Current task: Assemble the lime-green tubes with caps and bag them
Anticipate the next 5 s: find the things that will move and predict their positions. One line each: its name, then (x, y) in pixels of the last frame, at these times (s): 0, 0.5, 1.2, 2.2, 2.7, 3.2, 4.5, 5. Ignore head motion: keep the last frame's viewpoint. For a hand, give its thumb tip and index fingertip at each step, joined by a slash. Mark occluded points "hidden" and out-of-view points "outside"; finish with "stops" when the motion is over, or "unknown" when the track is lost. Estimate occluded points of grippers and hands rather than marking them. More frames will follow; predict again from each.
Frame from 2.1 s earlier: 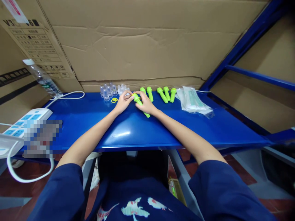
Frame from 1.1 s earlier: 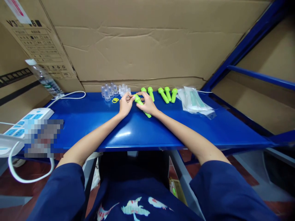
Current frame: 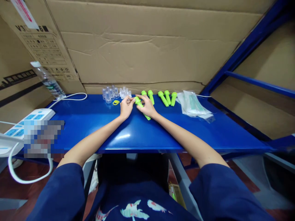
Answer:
right hand: (138, 106)/(135, 96) (137, 106)/(137, 99) (135, 106)/(137, 100) (135, 107)/(139, 101) (134, 104)/(140, 98) stops

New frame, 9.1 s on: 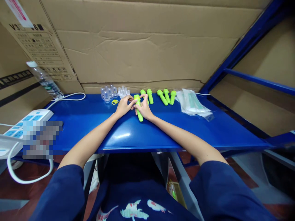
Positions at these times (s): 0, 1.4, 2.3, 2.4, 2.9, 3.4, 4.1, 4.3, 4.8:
lime-green tube: (139, 108) (139, 104) (142, 100) (142, 101) (158, 93) (159, 94) (159, 96) stops
yellow rubber ring: (137, 99) (134, 100) (139, 93) (140, 92) hidden hidden hidden hidden hidden
left hand: (137, 100)/(134, 101) (131, 97)/(134, 95) (133, 102)/(137, 88) (134, 102)/(140, 90) (123, 101)/(125, 99) (118, 104)/(121, 101) (115, 102)/(118, 101) (115, 102)/(118, 101) (118, 98)/(121, 97)
right hand: (133, 105)/(139, 100) (133, 103)/(132, 98) (141, 93)/(139, 92) (141, 92)/(140, 92) (154, 94)/(159, 87) (157, 96)/(160, 90) (156, 101)/(159, 91) (156, 103)/(159, 93) (148, 100)/(145, 96)

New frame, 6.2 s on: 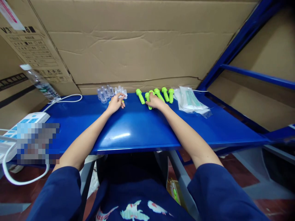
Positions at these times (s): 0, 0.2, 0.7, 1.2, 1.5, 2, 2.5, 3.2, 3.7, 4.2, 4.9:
lime-green tube: (149, 101) (149, 101) (147, 98) (136, 105) (137, 105) (137, 103) (136, 105) (136, 105) (135, 105) (139, 106) (139, 107)
yellow rubber ring: (122, 104) (122, 103) (125, 100) (123, 97) (125, 100) (127, 100) (124, 99) (124, 98) (125, 100) (130, 98) (131, 97)
yellow rubber ring: (122, 106) (122, 104) hidden hidden hidden hidden hidden hidden (111, 103) stops
left hand: (124, 97)/(126, 97) (125, 95)/(123, 95) (128, 100)/(125, 96) (124, 97)/(124, 93) (127, 100)/(126, 95) (128, 100)/(126, 100) (127, 97)/(125, 99) (126, 97)/(125, 99) (129, 101)/(128, 99) (132, 101)/(132, 97) (132, 102)/(132, 98)
right hand: (146, 103)/(150, 95) (146, 102)/(150, 95) (145, 99)/(146, 90) (136, 107)/(133, 99) (137, 107)/(134, 99) (136, 105)/(134, 96) (135, 108)/(132, 100) (135, 107)/(132, 100) (135, 108)/(132, 101) (134, 108)/(132, 93) (130, 108)/(132, 99)

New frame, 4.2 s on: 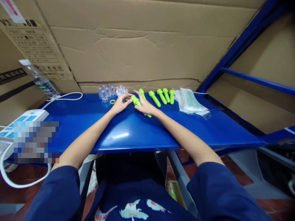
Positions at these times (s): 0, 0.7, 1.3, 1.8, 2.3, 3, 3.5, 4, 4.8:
right hand: (135, 108)/(133, 93) (132, 108)/(133, 99) (130, 106)/(134, 98) (130, 104)/(134, 98) (132, 106)/(134, 99) (131, 107)/(133, 99) (132, 107)/(131, 96) (131, 108)/(131, 100) (129, 105)/(133, 99)

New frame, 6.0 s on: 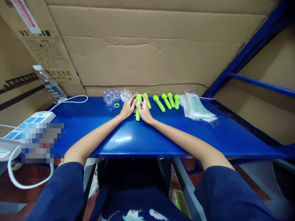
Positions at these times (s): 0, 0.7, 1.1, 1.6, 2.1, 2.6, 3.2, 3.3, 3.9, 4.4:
left hand: (137, 100)/(138, 93) (136, 101)/(135, 100) stops

